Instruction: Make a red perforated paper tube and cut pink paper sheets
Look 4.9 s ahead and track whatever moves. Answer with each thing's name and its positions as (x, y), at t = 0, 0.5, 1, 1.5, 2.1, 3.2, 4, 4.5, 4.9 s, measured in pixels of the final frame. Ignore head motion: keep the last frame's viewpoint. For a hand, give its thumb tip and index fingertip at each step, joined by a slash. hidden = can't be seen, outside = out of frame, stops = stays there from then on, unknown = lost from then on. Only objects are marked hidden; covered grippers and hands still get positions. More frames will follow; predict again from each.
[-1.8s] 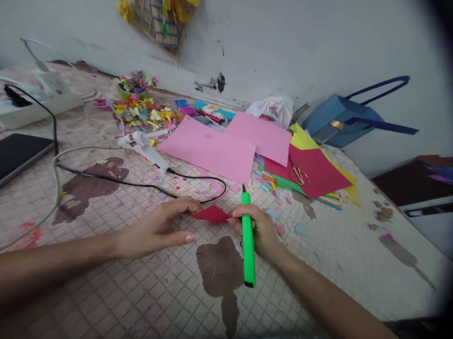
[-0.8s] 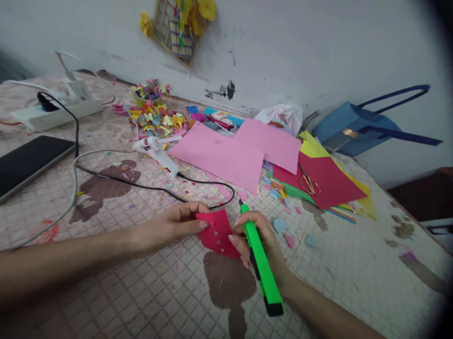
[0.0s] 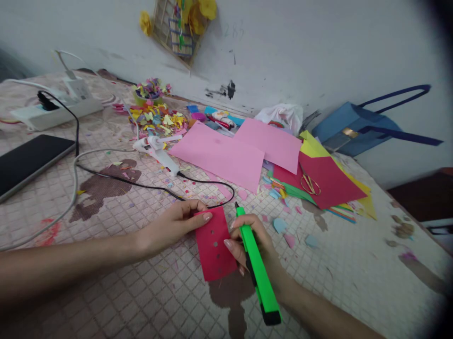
small red perforated paper: (214, 245) (214, 244) (211, 245) (210, 246) (212, 244) (206, 252) stops
green pen-shaped tool: (257, 263) (254, 269) (250, 269) (249, 270) (253, 264) (244, 278) (247, 273) stops
left hand: (214, 215)/(206, 222) (215, 229)/(207, 226) (214, 228)/(205, 226) (214, 217)/(207, 226) (215, 228)/(210, 227) (214, 228)/(204, 232) (213, 222)/(205, 230) (213, 229)/(206, 230) (211, 214)/(200, 230)
right hand: (227, 241)/(234, 231) (225, 246)/(230, 234) (222, 248)/(227, 237) (222, 249)/(226, 237) (224, 244)/(229, 232) (219, 256)/(220, 244) (221, 250)/(223, 239) stops

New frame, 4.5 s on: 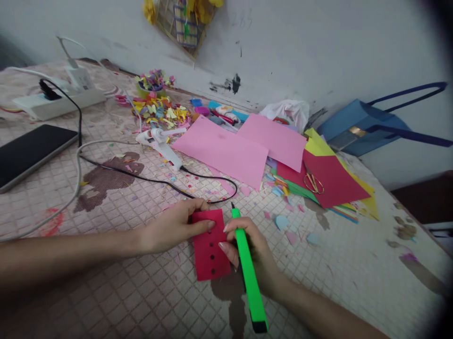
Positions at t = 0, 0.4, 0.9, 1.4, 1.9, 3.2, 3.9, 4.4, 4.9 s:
small red perforated paper: (211, 245) (211, 244) (212, 244) (211, 245) (215, 246) (211, 257) stops
green pen-shaped tool: (248, 268) (249, 268) (249, 268) (248, 269) (252, 253) (245, 266) stops
left hand: (216, 224)/(208, 225) (214, 209)/(203, 224) (216, 231)/(210, 226) (213, 224)/(203, 229) (216, 221)/(214, 228) (214, 231)/(215, 224) (217, 235)/(219, 219) (219, 226)/(216, 227) (216, 223)/(217, 224)
right hand: (222, 246)/(224, 235) (223, 245)/(225, 234) (222, 245)/(225, 233) (222, 248)/(224, 236) (226, 237)/(233, 222) (222, 249)/(226, 233) (221, 247)/(226, 232) (221, 249)/(224, 234) (222, 247)/(227, 231)

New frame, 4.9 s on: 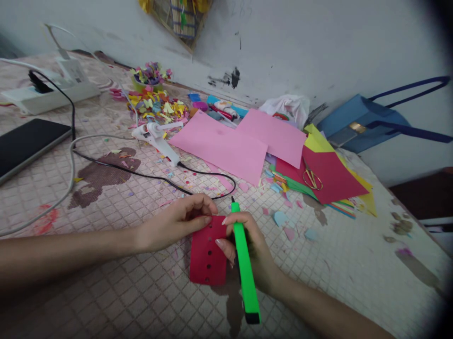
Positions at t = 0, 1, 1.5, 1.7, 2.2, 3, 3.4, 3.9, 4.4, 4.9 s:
small red perforated paper: (209, 250) (211, 252) (211, 250) (212, 250) (213, 248) (213, 237) (208, 228) stops
green pen-shaped tool: (244, 261) (245, 258) (246, 257) (246, 257) (247, 256) (249, 247) (264, 204) (278, 178) (269, 174) (271, 181)
left hand: (214, 219)/(215, 220) (216, 219)/(210, 224) (215, 214)/(213, 215) (215, 219)/(212, 217) (214, 225)/(214, 217) (217, 230)/(219, 221) (214, 216)/(213, 214) (213, 217)/(210, 217) stops
right hand: (219, 243)/(224, 226) (220, 241)/(226, 226) (221, 241)/(226, 224) (220, 239)/(227, 224) (222, 238)/(228, 223) (224, 231)/(232, 215) (261, 206)/(264, 181) (273, 187)/(277, 174) (264, 182)/(262, 191) (266, 189)/(265, 191)

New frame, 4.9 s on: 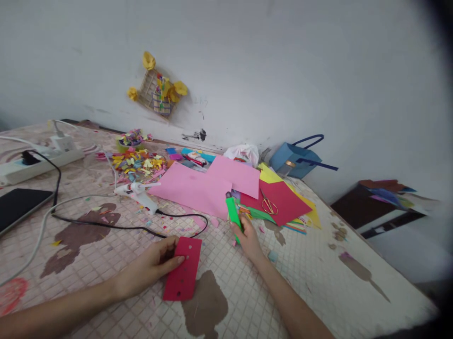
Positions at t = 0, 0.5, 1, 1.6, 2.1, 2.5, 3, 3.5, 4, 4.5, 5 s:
small red perforated paper: (183, 268) (183, 270) (187, 262) (182, 267) (177, 278) (173, 267) (170, 262) stops
green pen-shaped tool: (234, 215) (251, 198) (249, 208) stops
gold-handled scissors: (267, 203) (267, 203) (268, 203) (252, 197) (210, 235) (205, 248) stops
left hand: (186, 257)/(186, 258) (186, 259)/(186, 259) (190, 253)/(190, 248) (187, 254)/(183, 256) (188, 260)/(190, 264) (182, 247)/(184, 251) (177, 242)/(178, 248) stops
right hand: (232, 222)/(232, 223) (251, 206)/(251, 203) (268, 201)/(270, 198) (245, 203)/(244, 202) (197, 248)/(203, 246) (205, 260)/(209, 253) (207, 257)/(210, 251) (206, 254)/(213, 253) (205, 253)/(213, 252) (207, 256)/(212, 253) (206, 252)/(213, 251)

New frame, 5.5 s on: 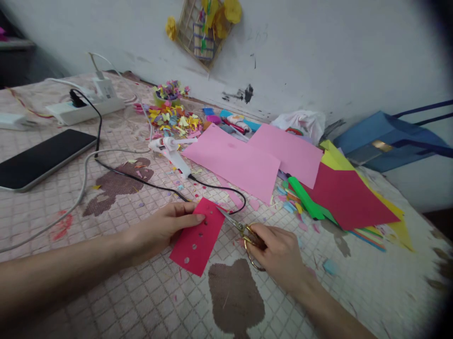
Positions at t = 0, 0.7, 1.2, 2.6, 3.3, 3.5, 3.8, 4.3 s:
gold-handled scissors: (241, 230) (239, 232) (240, 231) (237, 237) stops
left hand: (210, 217)/(211, 219) (207, 215)/(210, 214) (208, 217)/(213, 214) (209, 215)/(202, 214) (208, 216)/(202, 214) stops

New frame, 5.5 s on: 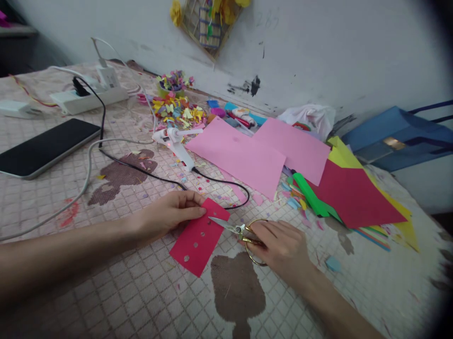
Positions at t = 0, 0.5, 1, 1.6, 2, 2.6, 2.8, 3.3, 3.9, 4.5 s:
small red perforated paper: (200, 236) (203, 231) (203, 238) (197, 241) (201, 251) (216, 226) (215, 228) (209, 237) (208, 238) (211, 233)
gold-handled scissors: (240, 232) (242, 229) (246, 227) (274, 194) (274, 198) stops
left hand: (213, 212)/(205, 210) (211, 212)/(208, 204) (211, 221)/(211, 206) (215, 216)/(204, 216) (218, 217)/(204, 224) (212, 219)/(210, 218) (211, 220)/(212, 219) (213, 234)/(215, 220) (205, 251)/(219, 225) (211, 230)/(212, 218)
right hand: (246, 235)/(252, 238) (245, 237)/(251, 234) (246, 232)/(253, 231) (280, 201)/(280, 195) (225, 231)/(227, 228) (251, 237)/(242, 226) (251, 236)/(240, 228) (243, 243)/(232, 237) (243, 244)/(229, 240) (246, 248)/(235, 245)

